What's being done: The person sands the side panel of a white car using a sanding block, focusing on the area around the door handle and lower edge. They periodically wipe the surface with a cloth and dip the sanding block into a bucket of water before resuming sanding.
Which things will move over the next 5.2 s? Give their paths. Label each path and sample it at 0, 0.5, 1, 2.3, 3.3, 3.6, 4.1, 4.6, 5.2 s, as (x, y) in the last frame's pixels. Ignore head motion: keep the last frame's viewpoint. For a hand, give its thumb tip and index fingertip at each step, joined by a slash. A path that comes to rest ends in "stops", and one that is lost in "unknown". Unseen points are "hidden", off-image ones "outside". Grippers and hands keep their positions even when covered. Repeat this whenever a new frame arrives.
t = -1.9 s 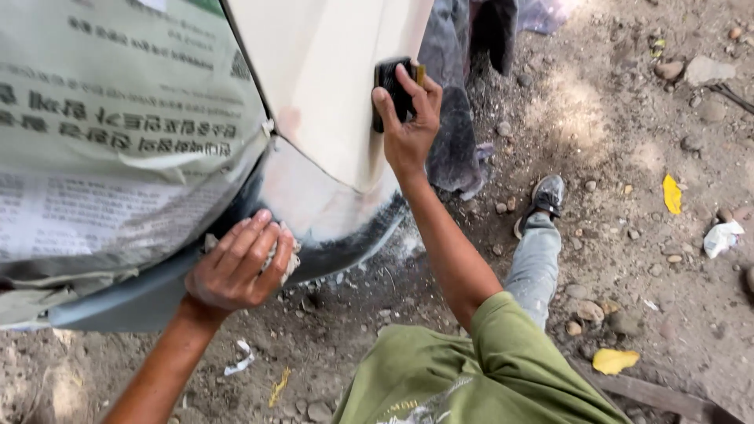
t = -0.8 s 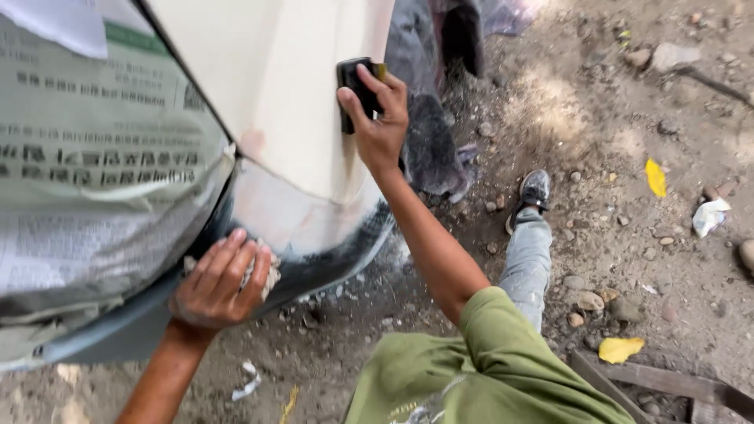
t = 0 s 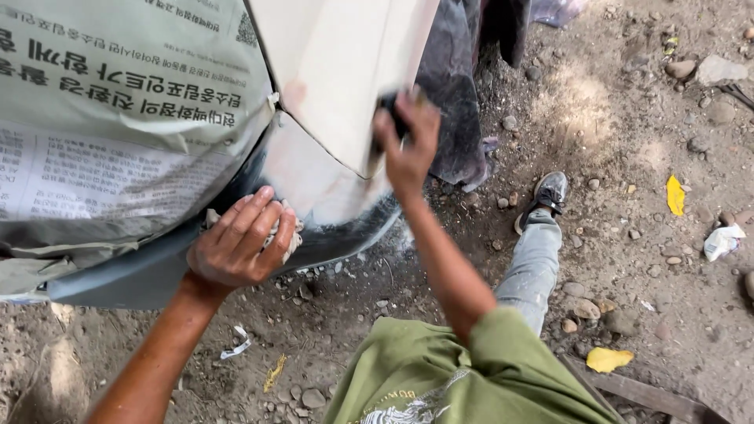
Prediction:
black sandpaper-wrapped sanding block: (395, 115) (387, 150) (410, 90) (394, 108) (389, 104) (384, 129) (410, 34) (380, 146) (402, 52)
crumpled beige cloth: (264, 230) (267, 234) (266, 236) (268, 240) (272, 240) (275, 245) (273, 240) (271, 237) (271, 245)
right hand: (379, 126)/(394, 109) (368, 154)/(383, 138) (390, 115)/(403, 99) (392, 140)/(397, 116) (393, 114)/(401, 85) (389, 128)/(399, 100) (406, 63)/(418, 35) (385, 132)/(400, 103) (395, 73)/(415, 41)

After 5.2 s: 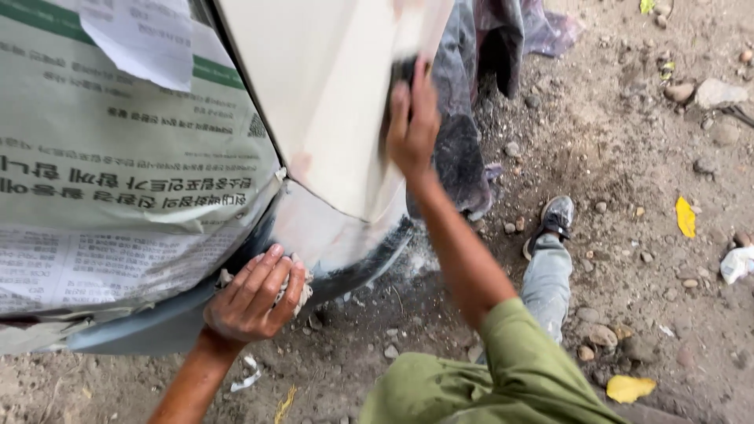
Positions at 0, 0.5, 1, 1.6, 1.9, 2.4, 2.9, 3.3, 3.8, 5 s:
black sandpaper-wrapped sanding block: (402, 82) (396, 104) (376, 190) (401, 55) (390, 124) (550, 139) (608, 266) (597, 406) outside outside
crumpled beige cloth: (273, 283) (274, 273) (269, 269) (271, 275) (272, 275) (333, 224) (543, 248) (560, 374) outside outside
left hand: (298, 267)/(299, 258) (295, 265)/(299, 255) (295, 260)/(298, 251) (292, 265)/(296, 256) (299, 270)/(303, 257) (384, 234)/(387, 217) (576, 256)/(570, 240) (583, 404)/(592, 377) outside outside
right hand: (395, 103)/(415, 71) (391, 116)/(411, 82) (376, 184)/(395, 154) (392, 84)/(413, 51) (385, 141)/(404, 110) (557, 120)/(551, 103) (599, 279)/(606, 248) (594, 419)/(611, 397) outside outside

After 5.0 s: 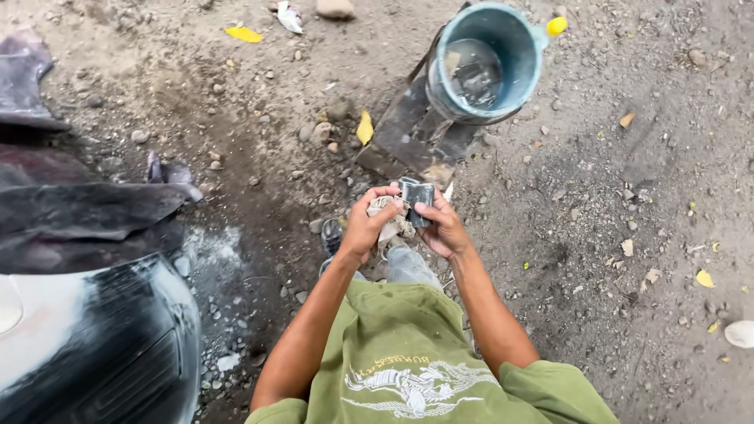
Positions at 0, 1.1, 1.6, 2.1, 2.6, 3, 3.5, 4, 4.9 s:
black sandpaper-wrapped sanding block: (417, 200) (477, 104) (458, 83) (324, 191) (175, 264) (126, 259) (134, 272) (125, 290) outside
crumpled beige cloth: (386, 217) (451, 113) (422, 103) (297, 204) (153, 289) (101, 288) (109, 296) (148, 318) outside
left hand: (400, 203)/(401, 190) (462, 123)/(460, 111) (446, 97)/(431, 85) (318, 201)/(300, 179) (170, 277)/(154, 267) (120, 272)/(104, 280) (143, 292)/(108, 291) (128, 298)/(145, 290) outside
right hand: (423, 202)/(418, 181) (473, 109)/(487, 100) (477, 72)/(457, 71) (320, 174)/(305, 183) (155, 253)/(148, 267) (96, 247)/(90, 255) (119, 275)/(114, 277) (144, 302)/(107, 300) outside

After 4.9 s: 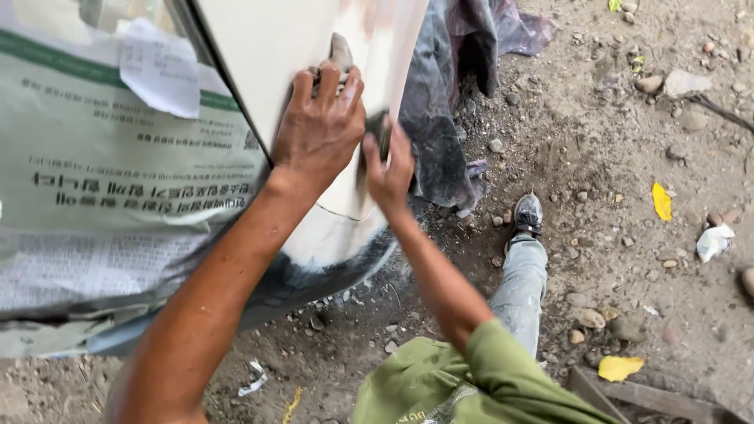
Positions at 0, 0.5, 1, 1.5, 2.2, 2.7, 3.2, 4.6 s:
black sandpaper-wrapped sanding block: (377, 135) (387, 78) (375, 154) (391, 59) (388, 73) (370, 167) (388, 90) (359, 223)
crumpled beige cloth: (332, 68) (333, 46) (339, 42) (341, 63) (330, 63) (326, 84) (333, 108) (317, 215)
left hand: (348, 107)/(350, 89) (359, 91)/(354, 78) (348, 80)/(340, 84) (353, 102)/(344, 96) (346, 103)/(338, 102) (345, 113)/(337, 114) (346, 126)/(337, 130) (336, 233)/(339, 220)
right hand: (367, 144)/(381, 124) (378, 97)/(391, 75) (372, 144)/(385, 122) (383, 67)/(383, 62) (379, 103)/(387, 85) (369, 163)/(380, 142) (378, 111)/(387, 97) (357, 222)/(365, 204)

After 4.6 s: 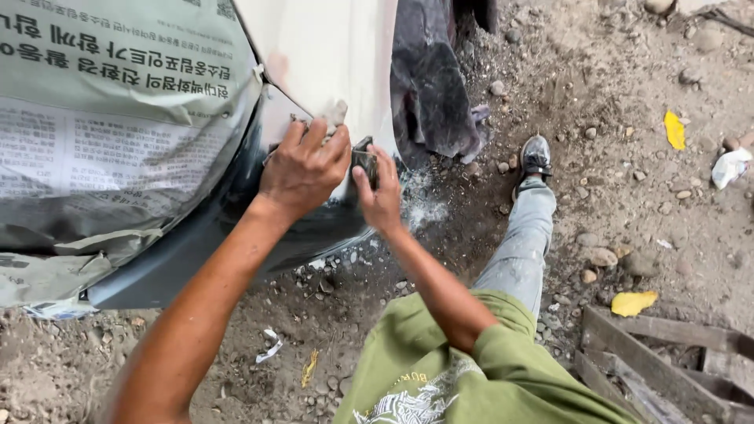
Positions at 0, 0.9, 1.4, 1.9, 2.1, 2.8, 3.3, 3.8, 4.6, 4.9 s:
black sandpaper-wrapped sanding block: (364, 163) (363, 130) (367, 110) (362, 143) (369, 103) (362, 156) (376, 126) (370, 117) stops
crumpled beige cloth: (318, 131) (290, 163) (290, 165) (292, 153) (293, 147) (298, 156) (299, 145) stops
left hand: (339, 149)/(341, 137) (314, 203)/(324, 170) (291, 185)/(321, 174) (294, 179)/(321, 166) (297, 180)/(323, 168) (298, 180)/(325, 166) (300, 173)/(324, 159) (302, 174)/(329, 160) stops
right hand: (361, 160)/(369, 144) (358, 139)/(361, 119) (363, 130)/(366, 114) (359, 136)/(368, 113) (368, 115)/(374, 94) (361, 140)/(369, 115) (364, 131)/(377, 119) (359, 133)/(376, 110) stops

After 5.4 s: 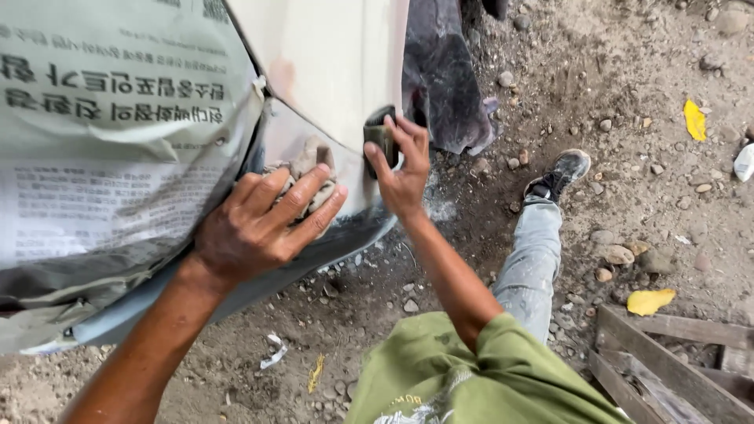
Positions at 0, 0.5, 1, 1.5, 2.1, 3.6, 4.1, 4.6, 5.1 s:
black sandpaper-wrapped sanding block: (379, 139) (380, 156) (378, 155) (381, 150) (379, 138) (386, 119) (386, 113) (385, 119) (397, 145)
crumpled beige cloth: (304, 174) (305, 173) (303, 173) (302, 179) (299, 169) (293, 159) (284, 198) (280, 200) (282, 189)
left hand: (308, 201)/(340, 188) (309, 199)/(339, 183) (307, 199)/(337, 181) (305, 203)/(335, 189) (304, 201)/(334, 188) (313, 189)/(320, 173) (293, 225)/(317, 213) (304, 238)/(313, 213) (306, 231)/(312, 203)
right hand: (369, 152)/(386, 127) (368, 164)/(383, 139) (369, 161)/(384, 135) (371, 164)/(382, 138) (369, 156)/(383, 128) (374, 121)/(390, 98) (370, 119)/(384, 103) (370, 123)/(385, 117) (388, 140)/(398, 118)

